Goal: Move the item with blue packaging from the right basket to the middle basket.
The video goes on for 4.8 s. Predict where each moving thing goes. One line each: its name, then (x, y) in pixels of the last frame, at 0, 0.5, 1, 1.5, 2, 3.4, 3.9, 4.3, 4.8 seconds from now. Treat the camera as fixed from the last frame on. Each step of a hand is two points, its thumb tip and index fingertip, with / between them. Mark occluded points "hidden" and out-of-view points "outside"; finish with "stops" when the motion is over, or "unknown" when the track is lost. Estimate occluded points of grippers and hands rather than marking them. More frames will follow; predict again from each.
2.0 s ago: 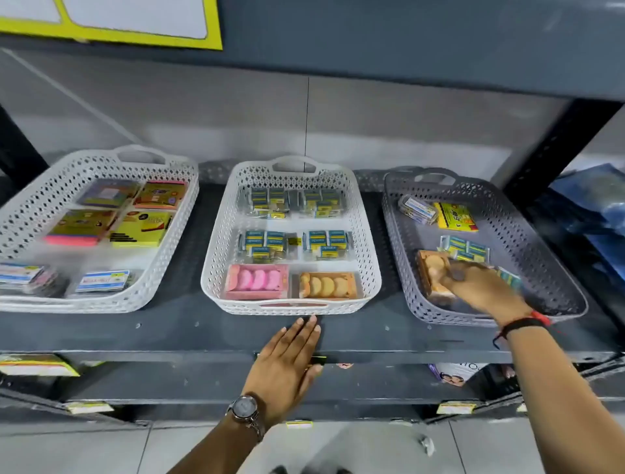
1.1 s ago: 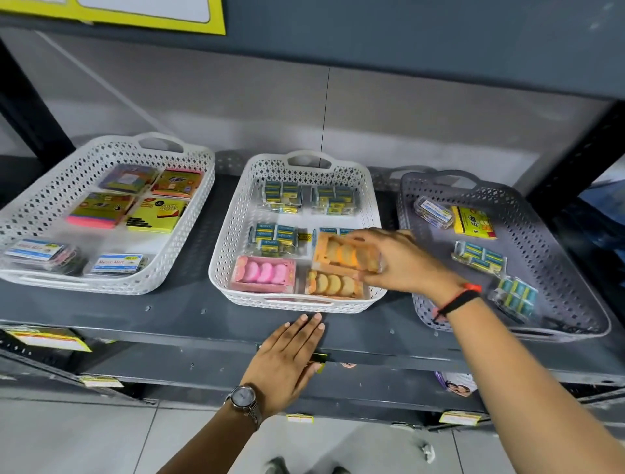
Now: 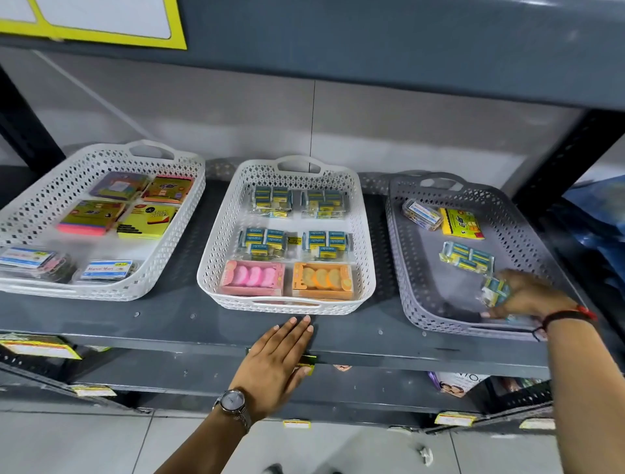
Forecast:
clear pack of blue and yellow erasers: (496, 292) (501, 301) (493, 236) (319, 235) (323, 239) stops
clear pack of blue and yellow erasers: (467, 258) (467, 258) (467, 258) (467, 258) (467, 258) (287, 212) (265, 234) stops
left hand: (310, 350)/(300, 337) (310, 350)/(300, 337) (308, 353)/(301, 339) (308, 354)/(302, 337) (309, 353)/(303, 337) (308, 355)/(303, 339) (308, 360)/(303, 339) stops
right hand: (481, 321)/(491, 288) (469, 289)/(517, 272) (463, 244)/(489, 245) (330, 252)/(316, 221) (327, 255)/(319, 216) (293, 232)/(288, 199) (284, 233)/(278, 205) (414, 215)/(411, 210) (417, 224)/(426, 213)

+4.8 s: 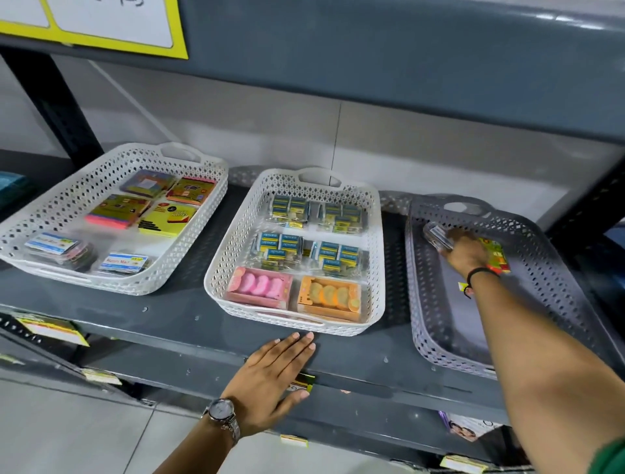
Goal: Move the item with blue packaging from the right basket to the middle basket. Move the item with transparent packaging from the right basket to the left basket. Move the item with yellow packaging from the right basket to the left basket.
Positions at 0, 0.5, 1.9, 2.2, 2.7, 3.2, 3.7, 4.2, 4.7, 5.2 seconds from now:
transparent box with white and blue label: (438, 237) (435, 204) (119, 257) stops
yellow sticky note pack: (493, 255) (493, 255) (493, 255) (493, 255) (483, 252) (477, 245) (393, 179) (196, 193) (177, 216) (173, 217)
left hand: (309, 382)/(307, 346) (282, 371)/(271, 345) (184, 333)/(190, 317) (225, 349)/(232, 333) (326, 366)/(317, 357) (329, 372)/(323, 350) (277, 371)/(278, 345) (192, 344)/(196, 300) stops
right hand: (438, 249)/(448, 238) (436, 217)/(450, 210) (129, 244)/(134, 226) (304, 208)/(307, 203) (473, 267)/(487, 262) (461, 255)/(496, 248) (379, 196)/(400, 181) (182, 214)/(190, 179) (164, 229)/(166, 199) (164, 237)/(165, 201)

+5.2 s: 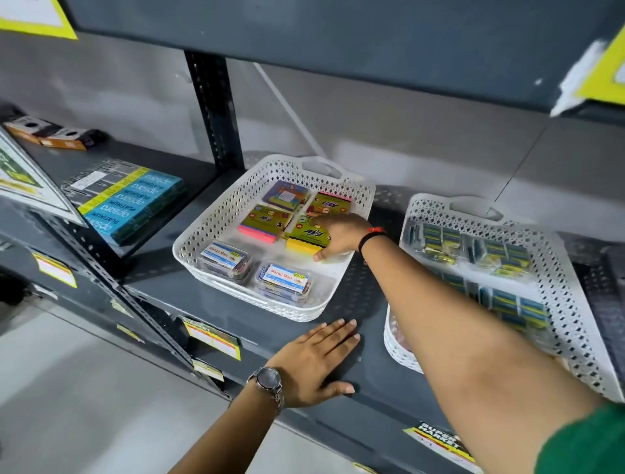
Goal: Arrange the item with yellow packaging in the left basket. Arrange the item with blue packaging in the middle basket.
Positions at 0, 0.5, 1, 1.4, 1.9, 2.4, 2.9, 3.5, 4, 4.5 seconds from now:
clear pack of blue and yellow erasers: (515, 310) (515, 310) (515, 310) (515, 310) (515, 310) (515, 310) (515, 310) (517, 313) (523, 313) (529, 320)
clear pack of blue and yellow erasers: (454, 283) (454, 283) (454, 283) (454, 283) (454, 283) (454, 283) (454, 283) hidden hidden (442, 288)
transparent box with white and blue label: (284, 281) (284, 281) (284, 281) (284, 281) (284, 281) (290, 282) (265, 275) stops
left hand: (354, 386)/(354, 336) (280, 224)/(296, 208) (295, 245)/(300, 231) (294, 242)/(300, 231) (287, 242)/(298, 236) (268, 280)/(285, 270) (403, 263)/(412, 244) (493, 324)/(502, 276) (492, 324)/(499, 277) (420, 307)/(429, 259)
right hand: (312, 258)/(309, 218) (318, 261)/(327, 228) (319, 254)/(334, 238) (318, 252)/(334, 236) (308, 248)/(313, 236) (292, 299)/(295, 277) (490, 288)/(485, 263) (515, 337)/(508, 285) (516, 337)/(508, 282) (452, 315)/(443, 263)

